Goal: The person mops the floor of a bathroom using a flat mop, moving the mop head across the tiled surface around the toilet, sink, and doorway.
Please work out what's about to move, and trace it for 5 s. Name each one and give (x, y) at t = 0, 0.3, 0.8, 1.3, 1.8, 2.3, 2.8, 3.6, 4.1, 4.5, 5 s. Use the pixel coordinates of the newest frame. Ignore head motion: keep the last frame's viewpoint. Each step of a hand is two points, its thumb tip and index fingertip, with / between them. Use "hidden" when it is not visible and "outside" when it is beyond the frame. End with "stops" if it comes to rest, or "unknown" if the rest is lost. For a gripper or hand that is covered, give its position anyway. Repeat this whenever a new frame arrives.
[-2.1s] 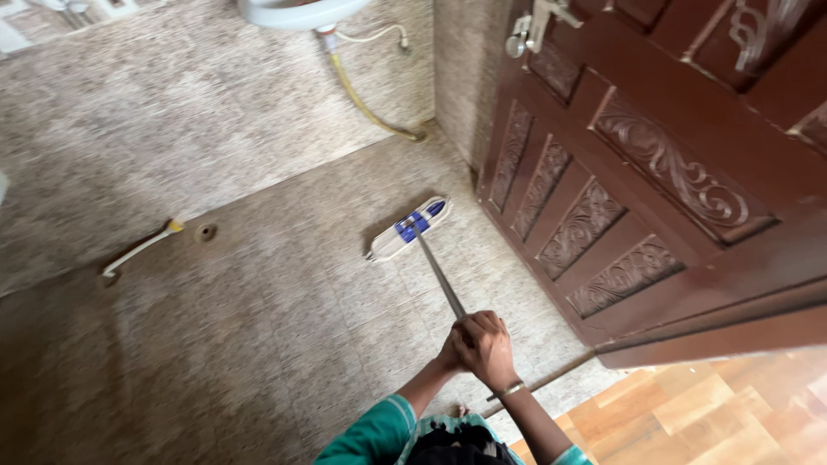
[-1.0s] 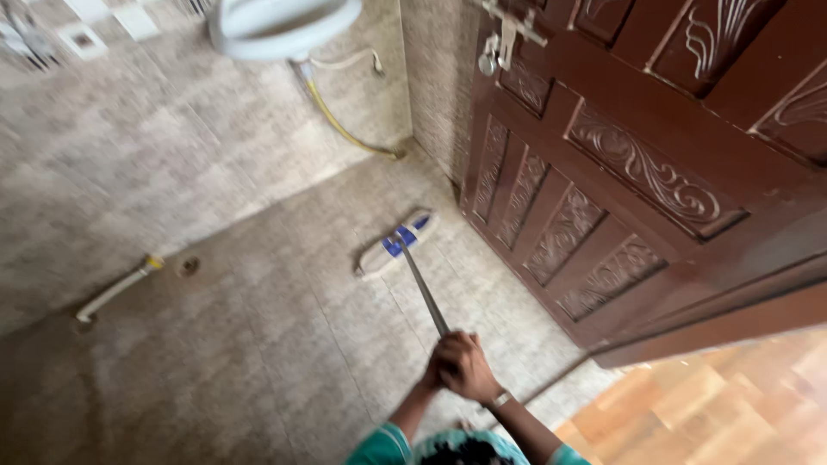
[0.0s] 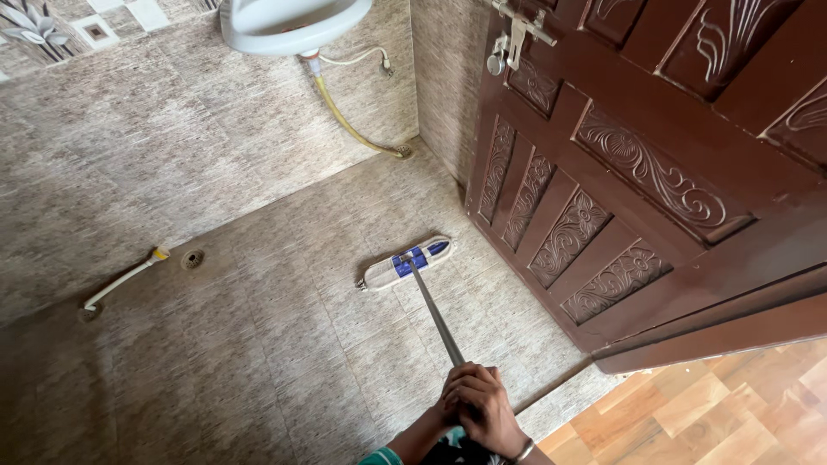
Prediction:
flat mop with blue and white head: (411, 262) (409, 252) (417, 263) (418, 255) (412, 245) (415, 262) (406, 241) (413, 228) (373, 164) (369, 136) (372, 115)
left hand: (498, 391)/(495, 384) (488, 380)/(487, 373) (501, 381)/(497, 377) (482, 388)/(481, 390) (484, 372)/(481, 370) (493, 394)/(484, 397) (479, 335)/(471, 340) (480, 359)/(472, 355) (452, 268)/(449, 256) (450, 233)/(450, 218) (453, 196)/(451, 186)
right hand: (464, 409)/(455, 401) (457, 398)/(450, 391) (465, 399)/(460, 388) (448, 411)/(448, 412) (455, 392)/(452, 385) (450, 406)/(452, 414) (452, 346)/(445, 340) (454, 369)/(450, 366) (424, 268)/(420, 264) (425, 226)/(421, 222) (431, 189)/(428, 185)

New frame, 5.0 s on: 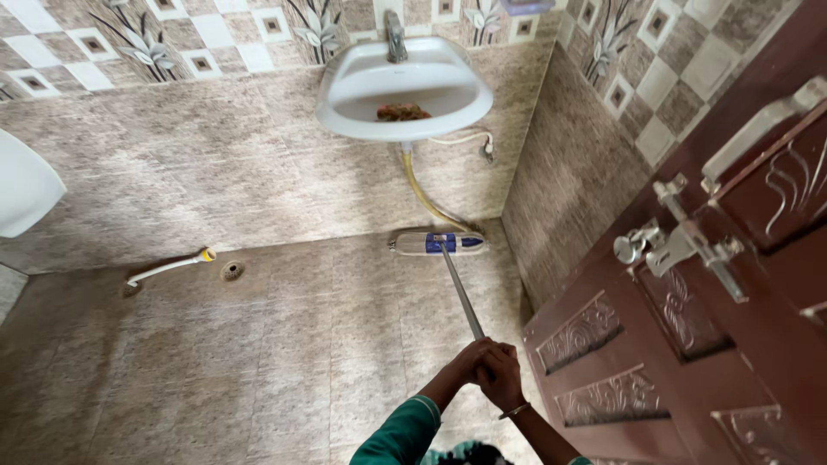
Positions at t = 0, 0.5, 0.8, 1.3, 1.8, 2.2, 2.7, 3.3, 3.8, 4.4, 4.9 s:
flat mop with blue and white head: (441, 244) (450, 243) (429, 270) (415, 258) (410, 251) (399, 273) (380, 256) (344, 305) (327, 279) (327, 306) (307, 290)
left hand: (504, 375)/(505, 362) (510, 369)/(515, 354) (519, 395)/(513, 387) (483, 384)/(472, 377) (476, 374)/(473, 359) (467, 400)/(457, 402) (462, 362)/(459, 359) (456, 415)/(452, 413) (433, 370)/(431, 362) (439, 401)/(433, 403) (422, 373)/(413, 363)
right hand: (479, 364)/(477, 359) (491, 358)/(488, 351) (495, 382)/(491, 386) (457, 391)/(458, 388) (448, 378)/(450, 376) (432, 425)/(429, 424) (427, 363)/(435, 362) (415, 435)/(413, 432) (392, 381)/(393, 374) (393, 431)/(395, 420) (390, 375)/(383, 369)

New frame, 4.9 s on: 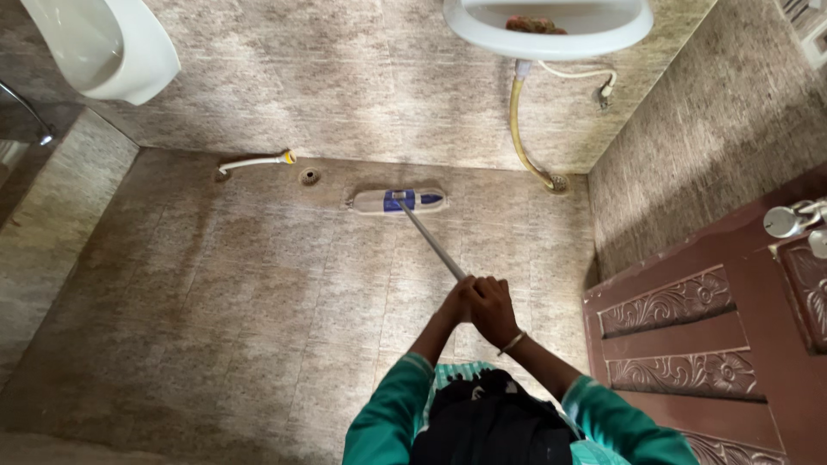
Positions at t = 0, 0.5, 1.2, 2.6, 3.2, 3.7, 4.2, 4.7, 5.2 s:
flat mop with blue and white head: (399, 201) (403, 218) (388, 204) (387, 235) (380, 233) (390, 243) (381, 219) (437, 310) (522, 383)
left hand: (492, 307)/(485, 295) (485, 323)/(481, 328) (485, 303)/(479, 296) (477, 369)/(474, 356) (482, 354)/(481, 345) (491, 397)/(488, 394) (479, 335)/(476, 322) (558, 446)/(555, 420) outside
right hand: (470, 297)/(465, 289) (455, 341)/(457, 343) (455, 305)/(457, 307) (442, 367)/(446, 373) (451, 366)/(452, 369) (455, 415)/(457, 420) (457, 347)/(454, 344) outside outside

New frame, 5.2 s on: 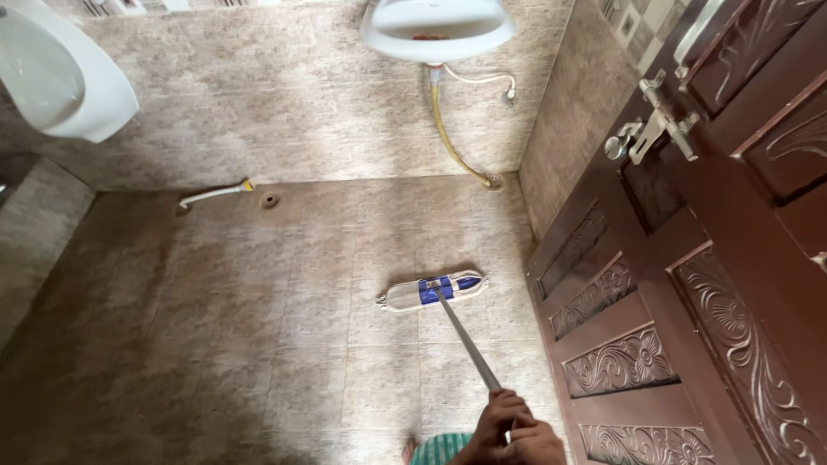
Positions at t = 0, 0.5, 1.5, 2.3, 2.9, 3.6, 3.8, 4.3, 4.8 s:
flat mop with blue and white head: (437, 291) (460, 241) (436, 232) (446, 183) (475, 138) (493, 201) (496, 220) (471, 247) (461, 232)
left hand: (526, 441)/(527, 422) (509, 361)/(506, 351) (491, 355)/(482, 356) (491, 290)/(488, 291) (494, 254)/(500, 243) (521, 312)/(527, 303) (544, 333)/(536, 329) (573, 404)/(579, 385) (527, 371)/(526, 360)
right hand: (506, 442)/(512, 441) (488, 378)/(492, 379) (455, 386)/(450, 381) (474, 303)/(468, 293) (472, 259)/(469, 252) (497, 320)/(489, 314) (513, 347)/(507, 350) (569, 411)/(565, 416) (511, 374)/(503, 369)

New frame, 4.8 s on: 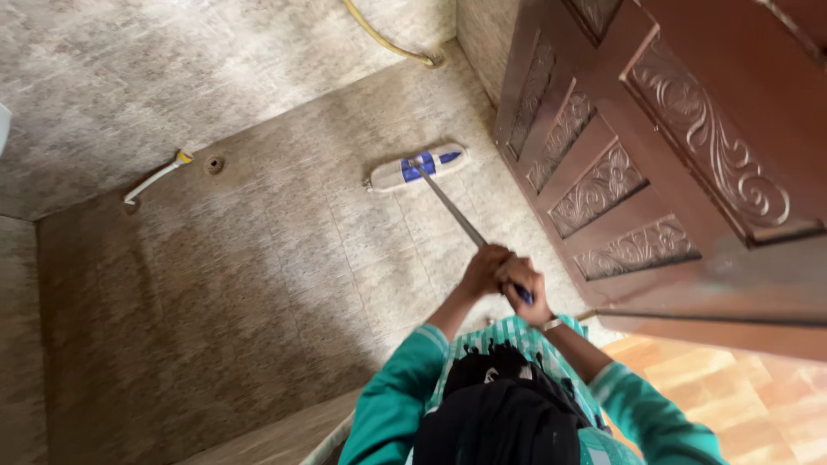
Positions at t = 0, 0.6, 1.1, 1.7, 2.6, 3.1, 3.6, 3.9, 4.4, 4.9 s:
flat mop with blue and white head: (419, 168) (445, 228) (435, 191) (459, 230) (471, 216) (502, 301) (522, 338) (496, 282) (388, 405) (329, 460)
left hand: (523, 275)/(519, 265) (576, 430)/(563, 411) (542, 339)/(523, 333) (580, 404)/(561, 382) (545, 360)/(534, 352) (625, 464)/(612, 426) outside (622, 392)/(621, 374) (577, 444)/(559, 435) (520, 447)/(509, 453)
right hand: (512, 286)/(504, 285) (570, 460)/(554, 451) (530, 364)/(516, 358) (573, 429)/(550, 408) (545, 395)/(529, 390) outside outside (619, 421)/(616, 415) outside outside

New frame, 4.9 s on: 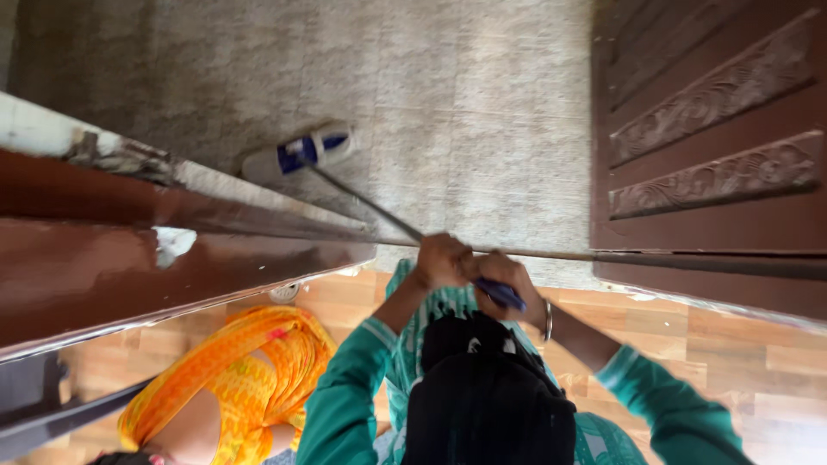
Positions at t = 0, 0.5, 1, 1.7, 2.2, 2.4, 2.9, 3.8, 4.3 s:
flat mop with blue and white head: (298, 155) (297, 119) (423, 206) (476, 233) (449, 234) (501, 236) (548, 249) (572, 49) (559, 123)
left hand: (480, 259)/(465, 261) (469, 218)/(453, 211) (637, 271)/(596, 210) (683, 321)/(684, 300) (601, 297)/(598, 286) (650, 321)/(654, 312) (637, 370)/(638, 357) (519, 247)/(519, 228) (576, 348)/(583, 322)
right hand: (485, 292)/(472, 280) (479, 249)/(464, 239) (629, 372)/(625, 342) (557, 395)/(562, 384) (551, 417)/(558, 414) (554, 444)/(562, 445) (604, 451)/(611, 464) (529, 210)/(532, 202) (497, 309)/(500, 297)

